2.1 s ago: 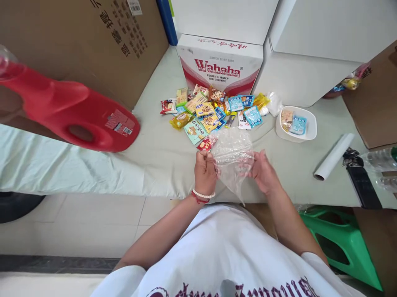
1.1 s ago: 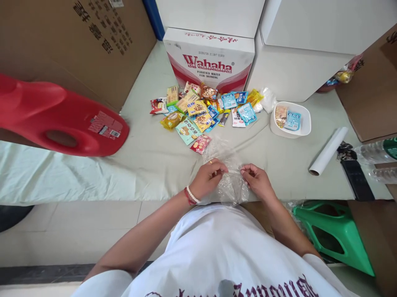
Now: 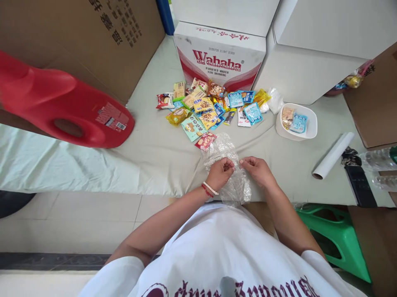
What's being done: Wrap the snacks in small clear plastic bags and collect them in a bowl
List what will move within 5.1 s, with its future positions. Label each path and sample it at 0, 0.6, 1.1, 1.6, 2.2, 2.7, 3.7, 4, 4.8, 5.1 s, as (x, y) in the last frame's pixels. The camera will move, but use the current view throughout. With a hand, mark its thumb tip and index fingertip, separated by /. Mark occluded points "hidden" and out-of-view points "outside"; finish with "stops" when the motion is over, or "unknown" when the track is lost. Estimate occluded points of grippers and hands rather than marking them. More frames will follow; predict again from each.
clear plastic wrap sheet: (232, 172) (231, 171) (228, 165) (230, 164) (230, 156) (241, 158) (239, 167) stops
light blue snack packets: (252, 113) (252, 113) (252, 113) (252, 113) (252, 113) (252, 113) (251, 105) (233, 98) (232, 94) (239, 108)
left hand: (234, 169)/(234, 168) (239, 165)/(235, 167) (203, 162)/(199, 163) (192, 154)/(189, 156) (196, 163)/(194, 158) (225, 163)/(222, 147) (216, 189)/(216, 157) (216, 189)/(216, 158) (215, 189)/(216, 158) (213, 190)/(216, 159)
right hand: (241, 160)/(242, 166) (238, 162)/(237, 164) (256, 160)/(258, 163) (261, 161)/(264, 161) (257, 139)/(256, 135) (244, 177)/(251, 159) (252, 107)/(257, 110) (233, 98)/(242, 94) (234, 99)/(238, 91) (239, 113)/(238, 108)

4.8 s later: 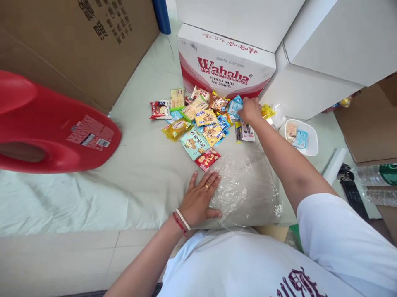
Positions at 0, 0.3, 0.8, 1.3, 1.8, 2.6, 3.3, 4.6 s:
clear plastic wrap sheet: (246, 188) (246, 192) (251, 200) (244, 198) (240, 183) (231, 180) (239, 191) (258, 192)
light blue snack packets: (236, 107) (250, 127) (231, 186) (240, 188) (240, 188) (242, 186) (235, 188) (241, 187)
left hand: (221, 214)/(221, 178) (219, 215)/(220, 178) (217, 212)/(220, 182) (205, 229)/(219, 215) (204, 189)/(202, 194) (231, 191)/(240, 182) (199, 186)/(203, 181) (239, 193)/(243, 184)
right hand: (237, 112)/(241, 104) (250, 133)/(247, 126) (239, 186)/(232, 178) (263, 236)/(255, 213) (258, 176)/(254, 177) (230, 162)/(228, 152) (243, 195)/(230, 193) (282, 181)/(277, 179)

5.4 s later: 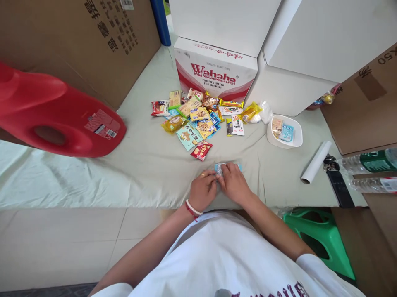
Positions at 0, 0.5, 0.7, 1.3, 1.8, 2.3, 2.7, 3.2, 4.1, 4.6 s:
clear plastic wrap sheet: (228, 168) (228, 170) (228, 170) (290, 132) (280, 139) (283, 139) stops
light blue snack packets: (228, 168) (228, 170) (228, 170) (290, 132) (280, 139) (283, 139) stops
clear plastic wrap sheet: hidden hidden hidden hidden hidden (266, 111) (273, 106) (228, 172) (229, 174) (237, 166)
left hand: (214, 181)/(220, 181) (207, 176)/(213, 174) (215, 175)/(217, 166) (182, 179)/(178, 173) (179, 185)/(182, 178) (182, 185)/(185, 180) (181, 186)/(185, 182) (229, 170)/(224, 168) (225, 167)/(220, 167) (212, 175)/(204, 179)
right hand: (217, 175)/(220, 170) (225, 179)/(221, 170) (228, 178)/(221, 171) (300, 126)/(294, 122) (283, 134)/(280, 131) (270, 112)/(270, 106) (280, 101)/(278, 102) (230, 166)/(230, 167) (233, 172)/(230, 171) (260, 159)/(259, 158)

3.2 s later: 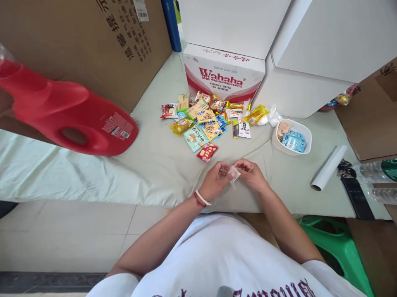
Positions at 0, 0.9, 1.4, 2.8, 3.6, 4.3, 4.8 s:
clear plastic wrap sheet: (232, 174) (233, 177) (242, 168) (255, 188) (256, 198) (251, 182) (243, 186)
left hand: (233, 172)/(228, 170) (229, 169)/(224, 168) (216, 176)/(208, 180) (234, 163)/(230, 169) (249, 167)/(241, 172) (239, 169)/(231, 180) (228, 181)/(217, 185)
right hand: (234, 169)/(234, 169) (237, 174)/(235, 174) (266, 162)/(265, 161) (255, 168)/(255, 168) (249, 180)/(249, 179) (261, 180)/(265, 180) (255, 164)/(255, 163)

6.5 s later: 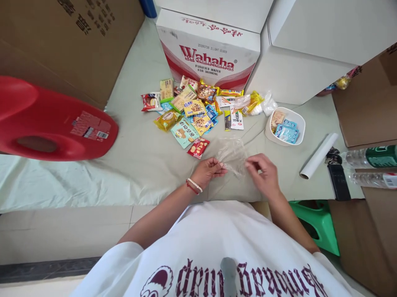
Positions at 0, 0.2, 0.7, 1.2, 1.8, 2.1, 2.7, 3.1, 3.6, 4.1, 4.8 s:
clear plastic wrap sheet: (231, 158) (228, 156) (227, 161) (238, 162) (231, 161) (226, 164) (227, 165) (221, 165) (228, 156) (223, 159) (235, 168)
left hand: (226, 164)/(220, 166) (224, 162)/(218, 165) (215, 154)/(209, 158) (224, 162)/(219, 164) (217, 157)/(214, 163) (214, 158)/(213, 164) (219, 160)/(219, 167) (205, 154)/(207, 162) (194, 148)/(194, 157) unknown
right hand: (246, 163)/(245, 161) (232, 172)/(231, 170) (248, 191)/(245, 195) (223, 163)/(228, 167) (226, 162)/(229, 167) (228, 164)/(228, 168) (236, 153)/(233, 155) (228, 167)/(230, 170) (268, 131)/(265, 134) (244, 160)/(244, 154) (244, 134)/(239, 130)

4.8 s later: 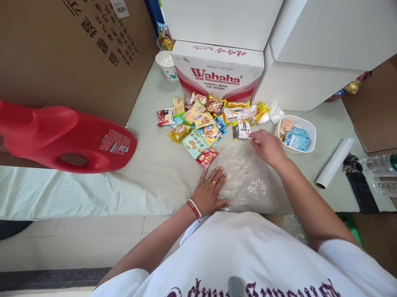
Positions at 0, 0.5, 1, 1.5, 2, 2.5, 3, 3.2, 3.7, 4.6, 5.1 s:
clear plastic wrap sheet: (245, 177) (236, 175) (238, 172) (239, 184) (237, 178) (231, 164) (234, 165) (234, 166) (236, 165) (242, 168) (244, 168)
yellow snack packets: (211, 134) (219, 129) (213, 117) (230, 172) (233, 169) (233, 169) (233, 169) (233, 169) (235, 167) (236, 166) (241, 167)
left hand: (228, 203)/(227, 176) (220, 185)/(220, 170) (226, 191)/(219, 168) (222, 195)/(219, 171) (217, 206)/(219, 207) (205, 174)/(206, 178) (205, 170)/(206, 173) (201, 174)/(200, 167) (224, 172)/(235, 163) (229, 170)/(231, 172) (235, 176)/(239, 166)
right hand: (253, 143)/(248, 139) (217, 136)/(216, 125) (217, 129)/(214, 110) (238, 178)/(227, 164) (265, 191)/(261, 191) (248, 151)/(246, 153) (226, 148)/(226, 148) (227, 149)/(227, 149) (229, 154)/(228, 156) (237, 180)/(229, 183) (252, 162)/(251, 161)

